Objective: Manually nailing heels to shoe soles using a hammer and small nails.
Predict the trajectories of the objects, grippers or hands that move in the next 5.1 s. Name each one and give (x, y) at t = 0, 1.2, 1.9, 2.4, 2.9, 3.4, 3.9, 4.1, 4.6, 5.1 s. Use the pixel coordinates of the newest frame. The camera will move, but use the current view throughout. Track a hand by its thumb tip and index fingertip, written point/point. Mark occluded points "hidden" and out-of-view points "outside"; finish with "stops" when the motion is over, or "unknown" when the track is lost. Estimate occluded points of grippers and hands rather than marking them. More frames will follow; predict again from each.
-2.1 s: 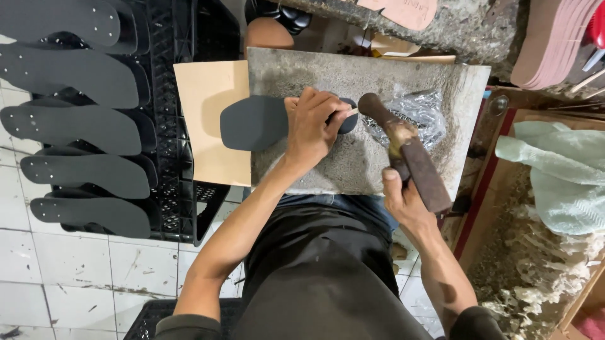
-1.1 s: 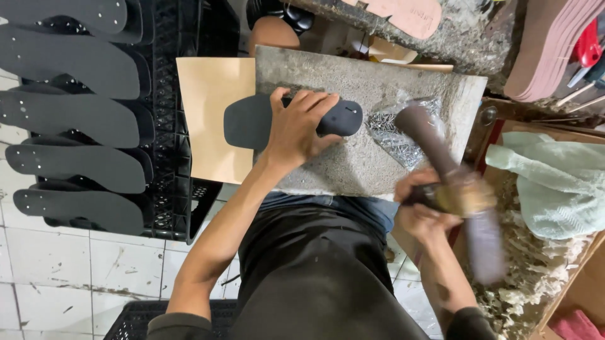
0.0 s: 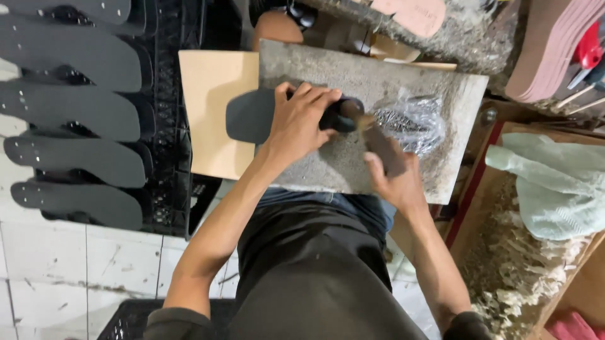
cobbler's hammer with dark handle: (372, 134) (358, 177) (358, 177) (369, 176) (395, 155) (386, 153) (423, 189) (413, 177) (371, 149) (374, 157)
black heeled shoe sole: (280, 116) (294, 113) (302, 110) (295, 111) (292, 111) (290, 111) stops
left hand: (335, 135)/(342, 94) (362, 137)/(364, 115) (361, 138)/(362, 136) (359, 119)/(361, 121) (357, 121)/(358, 125) (354, 126)/(355, 127) (337, 133)/(343, 95) stops
right hand: (368, 167)/(374, 160) (414, 121)/(410, 122) (374, 163)/(368, 161) (365, 195)/(376, 180) (381, 183)/(385, 158) (381, 183)/(387, 162) (386, 184)/(388, 162) (388, 196)/(386, 175) (358, 170)/(367, 154) (368, 179)/(375, 169)

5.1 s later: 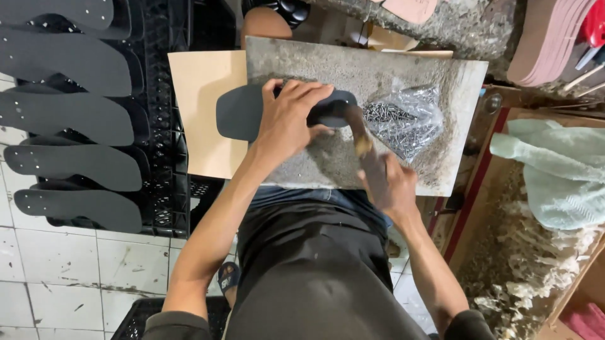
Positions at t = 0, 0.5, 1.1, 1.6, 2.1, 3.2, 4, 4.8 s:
cobbler's hammer with dark handle: (366, 153) (339, 170) (339, 170) (339, 170) (339, 170) (339, 170) (343, 160) (372, 120)
black heeled shoe sole: (276, 110) (289, 107) (288, 101) (292, 97) (288, 99) (282, 94) (279, 95) (273, 96)
left hand: (324, 128)/(331, 91) (322, 114)/(332, 96) (336, 122)/(337, 92) (335, 143)/(333, 134) (313, 103)/(315, 92) (336, 85)/(332, 88) (337, 86)/(332, 87) (332, 90)/(331, 90)
right hand: (364, 175)/(370, 164) (379, 115)/(387, 110) (370, 125)/(366, 127) (333, 125)/(339, 152) (345, 102)/(348, 91) (352, 117)/(355, 96) (350, 179)/(356, 158) (359, 142)/(369, 118)

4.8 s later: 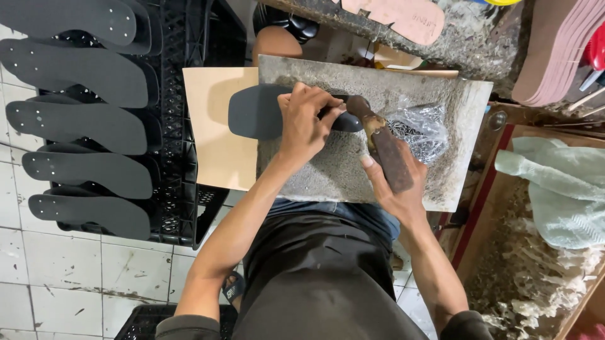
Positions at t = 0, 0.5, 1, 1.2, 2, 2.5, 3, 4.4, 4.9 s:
cobbler's hammer with dark handle: (380, 138) (379, 141) (387, 142) (390, 134) (389, 135) (392, 137) (391, 135) (366, 141) (412, 179)
black heeled shoe sole: (284, 111) (287, 112) (288, 112) (289, 111) (289, 109) (292, 115) (291, 115) (291, 123) (291, 117)
left hand: (341, 106)/(340, 107) (341, 109)/(340, 109) (345, 107)/(342, 109) (347, 106)/(339, 112) (343, 105)/(336, 113) (348, 109)/(340, 112) (349, 108)/(342, 110) (328, 135)/(332, 103) (328, 135)/(332, 98)
right hand: (366, 158)/(377, 135) (362, 162)/(374, 140) (368, 161)/(378, 140) (374, 155)/(382, 129) (363, 158)/(373, 135) (372, 160)/(377, 134) (372, 157)/(379, 139) (361, 161)/(372, 159) (422, 163)/(416, 161)

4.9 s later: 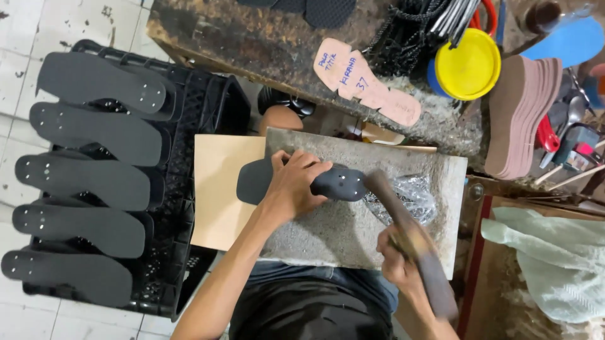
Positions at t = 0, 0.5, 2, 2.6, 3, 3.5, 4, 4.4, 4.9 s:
cobbler's hammer with dark handle: (410, 241) (355, 202) (336, 256) (336, 256) (335, 252) (385, 222) (379, 212) (439, 251) (366, 214)
black heeled shoe sole: (291, 182) (292, 187) (300, 182) (304, 181) (298, 181) (295, 182) (294, 183) (299, 184) (298, 193)
left hand: (326, 201)/(330, 167) (321, 199)/(329, 171) (346, 199)/(346, 177) (343, 202)/(339, 195) (347, 191)/(344, 190) (346, 185)/(340, 195) (338, 187)/(340, 195) (328, 198)/(330, 168) (322, 199)/(328, 171)
right hand: (416, 227)/(409, 226) (353, 225)/(365, 215) (393, 199)/(390, 198) (348, 240)/(350, 230) (335, 270)/(352, 261) (372, 250)/(393, 227) (370, 238)/(379, 220) (404, 261)/(402, 249) (366, 237)/(369, 221)

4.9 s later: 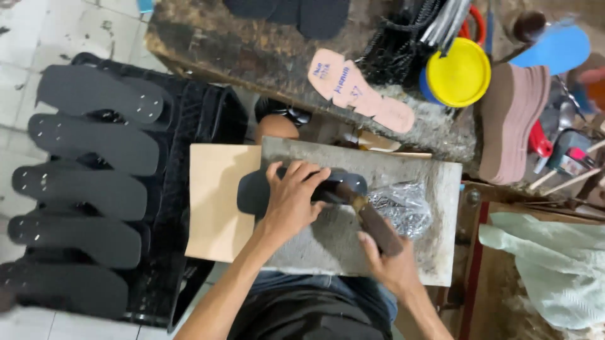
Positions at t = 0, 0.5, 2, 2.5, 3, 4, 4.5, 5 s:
cobbler's hammer with dark handle: (365, 212) (404, 239) (337, 239) (337, 239) (337, 239) (337, 239) (337, 239) hidden
black heeled shoe sole: (297, 191) (299, 184) (87, 142) (91, 137) stops
black heeled shoe sole: (323, 16) (323, 16) (323, 16) (323, 16) (323, 16) outside (329, 214) (345, 270)
left hand: (321, 197)/(327, 168) (327, 195)/(330, 167) (104, 148)/(99, 156) (112, 146)/(102, 151) (138, 153)/(109, 154) (312, 138)/(310, 123) (303, 160)/(342, 158) (356, 237)/(356, 222)
right hand: (365, 235)/(368, 219) (377, 240)/(372, 232) (171, 190)/(168, 173) (165, 174)/(164, 165) (239, 84)/(237, 72) (361, 14)/(372, 10) (352, 254)/(358, 233) (370, 237)/(368, 211)

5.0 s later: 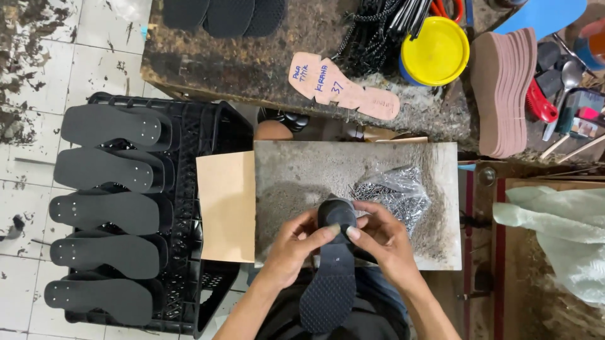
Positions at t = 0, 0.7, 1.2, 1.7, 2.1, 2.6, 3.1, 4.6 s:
black heeled shoe sole: (333, 266) (332, 265) (295, 185) (282, 191) (285, 190) stops
left hand: (334, 232)/(338, 219) (335, 228)/(333, 220) (308, 198)/(308, 178) (314, 200)/(325, 183) (315, 201)/(328, 184) (327, 206)/(334, 184) (335, 201)/(337, 184) (343, 217)/(344, 224)
right hand: (351, 231)/(350, 207) (353, 228)/(359, 200) (345, 263)/(342, 246) (356, 196)/(351, 186) (365, 193)/(367, 193) (367, 194)/(372, 192) (379, 192)/(374, 188) (349, 224)/(347, 225)

